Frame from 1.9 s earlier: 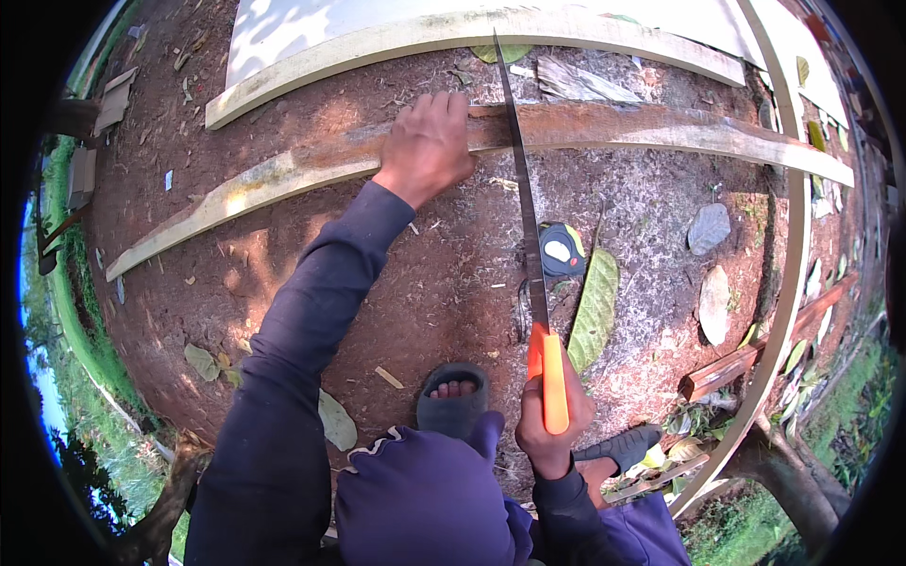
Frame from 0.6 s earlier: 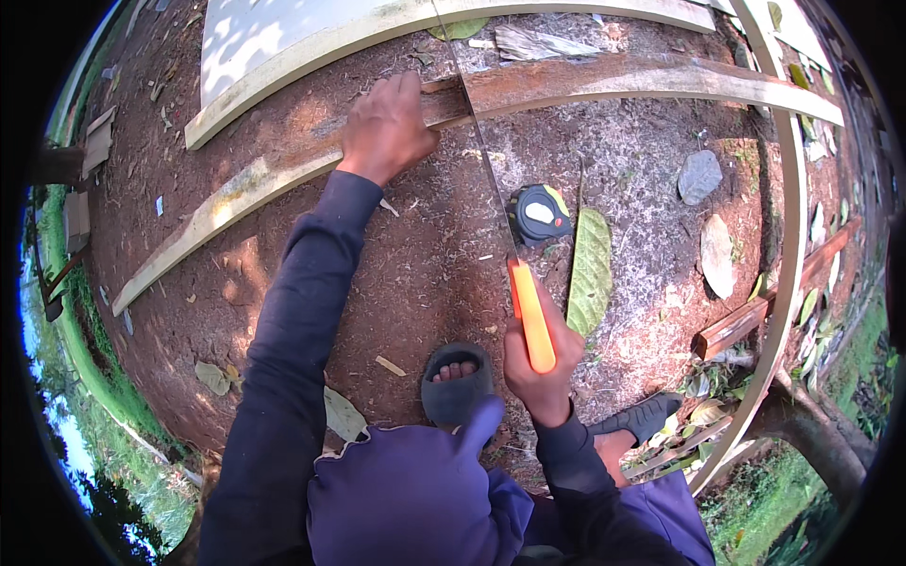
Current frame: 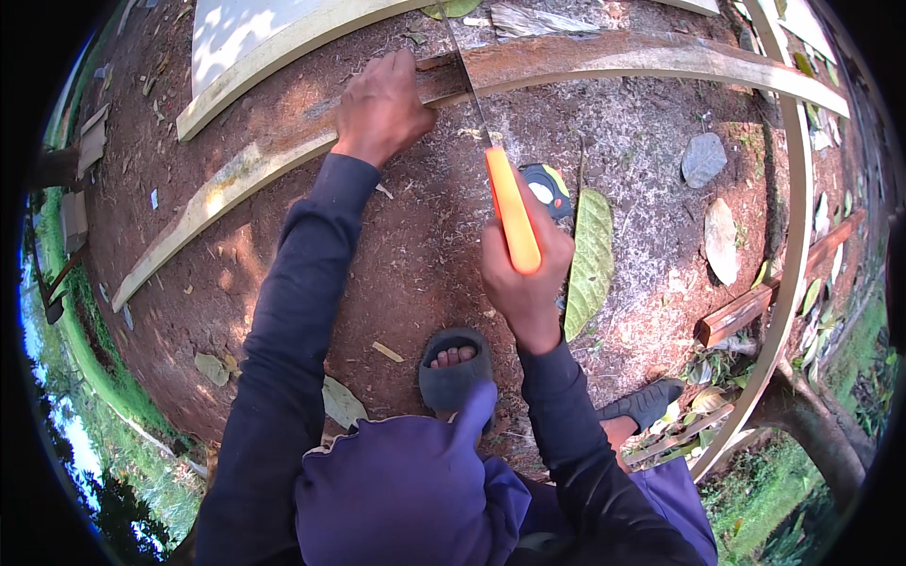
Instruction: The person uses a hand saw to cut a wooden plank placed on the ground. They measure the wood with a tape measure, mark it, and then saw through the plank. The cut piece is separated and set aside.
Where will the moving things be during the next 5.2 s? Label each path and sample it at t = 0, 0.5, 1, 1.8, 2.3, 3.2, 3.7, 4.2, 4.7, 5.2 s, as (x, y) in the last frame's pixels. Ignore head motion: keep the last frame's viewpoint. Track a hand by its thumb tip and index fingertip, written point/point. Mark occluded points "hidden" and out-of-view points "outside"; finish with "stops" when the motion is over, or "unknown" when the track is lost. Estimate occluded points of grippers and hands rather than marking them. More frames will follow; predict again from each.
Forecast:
hand saw with orange handle: (480, 116) (485, 121) (459, 102) (458, 84) (423, 78) stops
long wooden plank with bark edge: (444, 76) (450, 77) (448, 77) (442, 83) (442, 83) (442, 83) (454, 62) (459, 53) (470, 55) (462, 53)
shorter pale wooden beam: (382, 7) (382, 7) (382, 7) (382, 7) outside (208, 329) (322, 312) (358, 323) (341, 327) (313, 305)
left hand: (415, 100)/(401, 78) (422, 107)/(403, 82) (420, 105)/(408, 77) (328, 55)/(297, 30) (308, 64)/(274, 52) (257, 425)/(246, 432) (447, 484)/(439, 483) (458, 491)/(439, 490) (425, 465)/(402, 468) (401, 426)/(393, 430)
right hand: (494, 222)/(505, 160) (501, 259)/(517, 194) (479, 218)/(504, 164) (490, 224)/(512, 184) (473, 269)/(522, 201) (352, 247)/(341, 213) (361, 125)/(336, 78) (356, 122)/(339, 81) (348, 127)/(338, 94) (353, 125)/(339, 88)

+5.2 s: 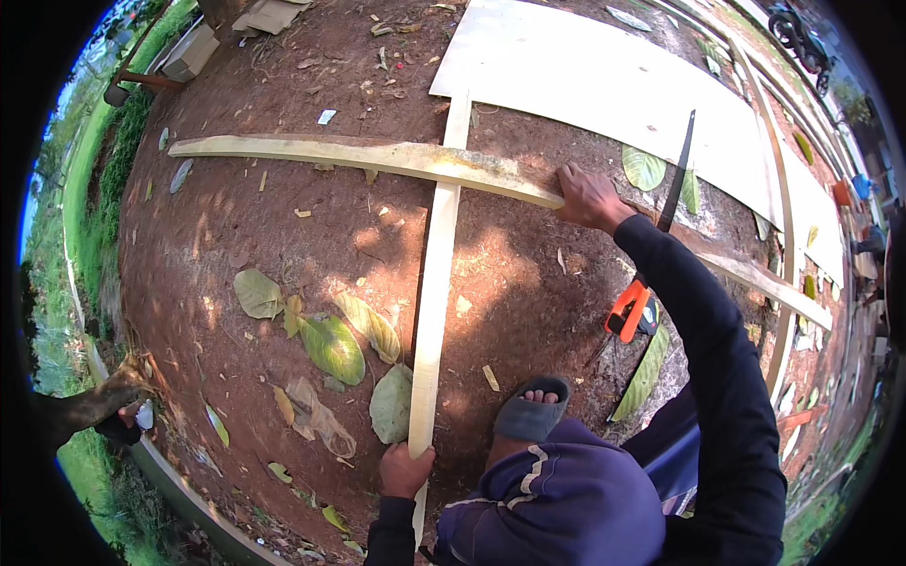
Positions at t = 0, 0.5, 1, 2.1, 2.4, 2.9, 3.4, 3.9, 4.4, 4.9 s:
hand saw with orange handle: (665, 219) (665, 219) (659, 245) (675, 308) (669, 243) (665, 269) (664, 294) (667, 311) (664, 309) (714, 323)
shorter pale wooden beam: (432, 311) (460, 279) (553, 238) stops
left hand: (431, 454)/(414, 456) (457, 365)/(431, 338) (607, 240)/(616, 194) (599, 226)/(605, 207) (604, 226)/(610, 206) (605, 228)/(608, 209) (602, 226)/(607, 208) (602, 227)/(603, 206) (598, 226)/(602, 201) (591, 226)/(607, 203)
right hand: (561, 212)/(568, 184) (591, 296)/(646, 276) (621, 315)/(645, 300) (629, 373)/(647, 351) (639, 298)/(650, 281) (639, 335)/(652, 313) (635, 361)/(648, 338) (628, 374)/(645, 350) (619, 390)/(638, 364) (657, 390)/(666, 367)

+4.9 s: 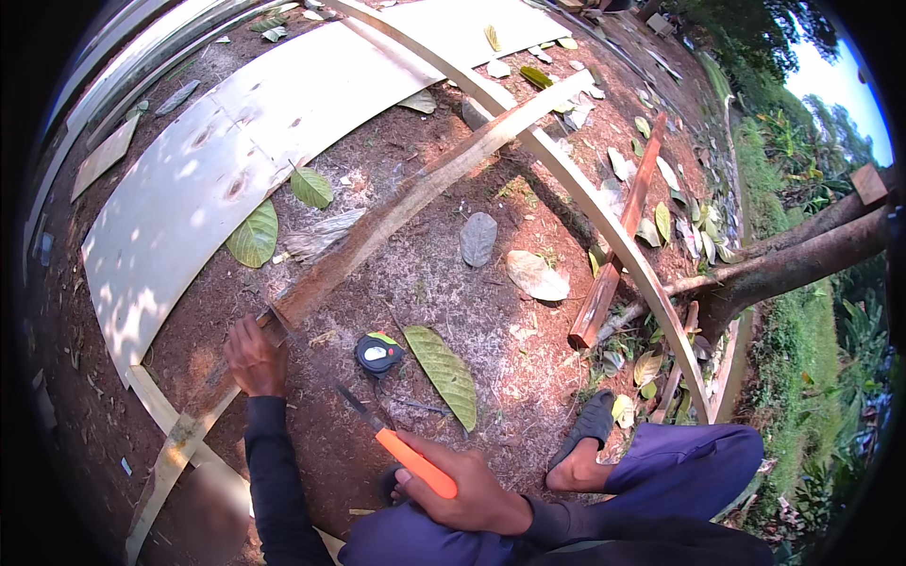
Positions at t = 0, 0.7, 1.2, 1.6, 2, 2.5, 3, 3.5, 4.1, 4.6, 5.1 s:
hand saw with orange handle: (354, 403) (357, 421) (369, 418) (282, 330) (286, 335) (271, 321) (309, 365) (321, 378) (287, 339) (248, 286) (242, 271)
long wooden plank with bark edge: (279, 321) (275, 325) (287, 325) (285, 317) (278, 319) (269, 307) (265, 298) (263, 291) stops
left hand: (270, 343)/(251, 320) (258, 335)/(253, 323) (267, 337)/(261, 323) (266, 335)/(257, 317) (274, 337)/(259, 319) (271, 333)/(253, 311) (265, 328)/(254, 306) (266, 311)/(241, 303) stops
right hand: (402, 481)/(398, 436) (409, 495)/(404, 452) (427, 499)/(418, 456) (303, 377)/(306, 348) (320, 405)/(322, 364) (299, 382)/(300, 341) (364, 433)/(359, 395) (374, 450)/(366, 408) (319, 390)/(318, 355) (288, 349)/(288, 320) (277, 332)/(275, 310)

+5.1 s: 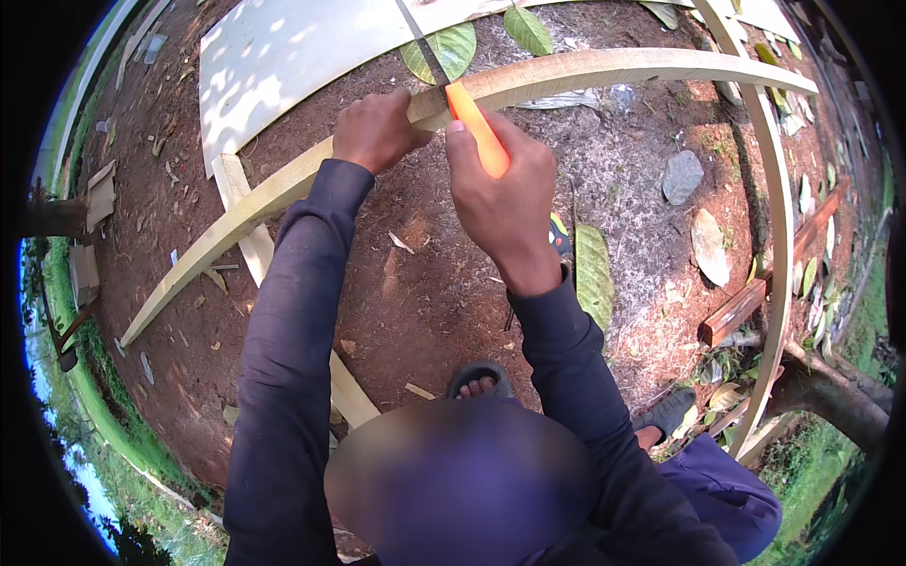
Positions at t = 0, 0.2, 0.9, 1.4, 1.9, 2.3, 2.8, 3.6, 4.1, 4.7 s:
hand saw with orange handle: (437, 71) (492, 228) (447, 130) (474, 220) (481, 221) (487, 234) (450, 130) (583, 205) (485, 217) (479, 233)
long wooden plank with bark edge: (428, 108) (426, 112) (424, 114) (414, 115) (413, 111) (406, 111) (412, 110) (430, 117) (435, 137) (436, 140)
left hand: (420, 136)/(393, 116) (421, 143)/(390, 124) (421, 138)/(392, 122) (413, 136)/(384, 120) (414, 134)/(383, 120) (412, 134)/(382, 116) (417, 133)/(384, 116) (415, 151)/(404, 113) (424, 170)/(419, 131) (422, 165)/(408, 134)
right hand: (457, 161)/(461, 134) (495, 299)/(508, 253) (466, 219)/(480, 178) (492, 300)/(508, 250) (490, 291)/(506, 243) (481, 297)/(503, 252) (459, 215)/(471, 173) (583, 323)/(611, 275) (508, 319)/(524, 275) (496, 335)/(516, 287)

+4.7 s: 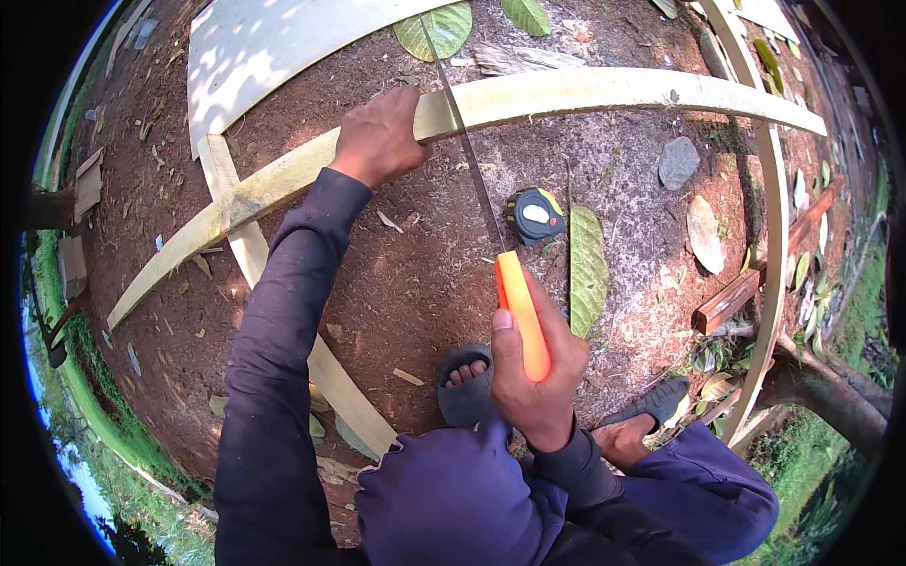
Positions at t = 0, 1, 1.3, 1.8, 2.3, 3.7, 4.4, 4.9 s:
hand saw with orange handle: (484, 205) (462, 123) (484, 189) (464, 91) (471, 161) (460, 75) (470, 139) (463, 86)
long wooden plank with bark edge: (439, 113) (427, 115) (419, 111) (432, 100) (434, 113) (450, 108) (440, 111) (430, 95)
right hand: (499, 315)/(522, 265) (456, 237)/(483, 187) (466, 274)/(494, 229) (448, 190)/(469, 154) (475, 241)/(489, 201) (469, 158)/(485, 127) (477, 218)/(489, 182) (448, 188)/(467, 152)

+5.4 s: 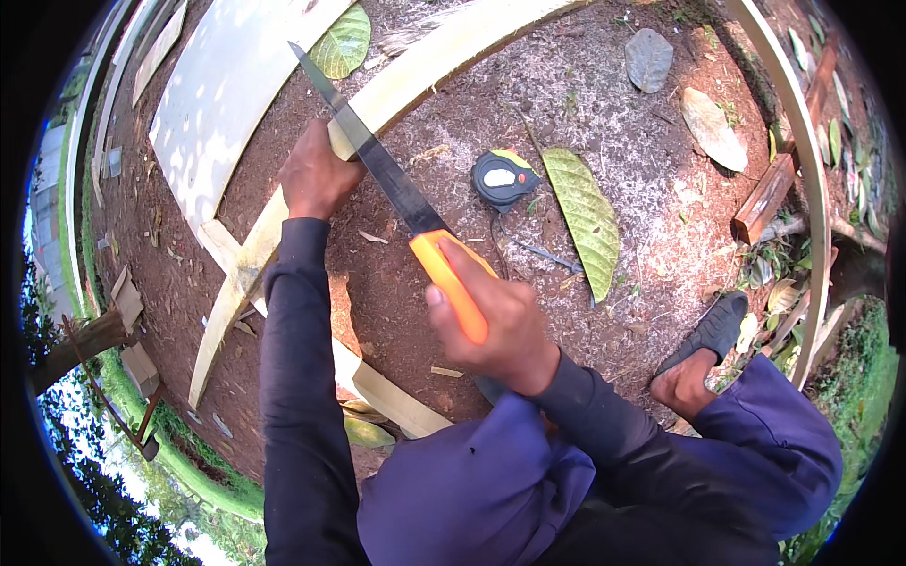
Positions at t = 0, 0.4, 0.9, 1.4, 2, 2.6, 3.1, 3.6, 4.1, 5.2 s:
hand saw with orange handle: (401, 191) (402, 193) (419, 203) (331, 99) (412, 207) (342, 98) (359, 138) (420, 222) (388, 165) (317, 97)
long wooden plank with bark edge: (350, 130) (349, 131) (352, 132) (352, 111) (349, 134) (357, 122) (357, 128) (357, 136) (358, 130) (345, 123)
left hand: (366, 142)/(330, 136) (371, 142)/(333, 135) (364, 146)/(330, 135) (371, 138)/(338, 130) (365, 151)/(330, 139) (375, 144)/(338, 132) (372, 145)/(339, 137) (366, 153)/(333, 142) (371, 153)/(337, 144) (349, 147)/(343, 121)
right hand: (416, 269)/(429, 221) (425, 266)/(435, 217) (441, 279)/(449, 229) (376, 187)/(382, 151) (439, 272)/(443, 222) (380, 180)/(382, 143) (401, 213)/(403, 174) (454, 285)/(454, 237) (429, 244)/(430, 199) (343, 160)/(349, 108)

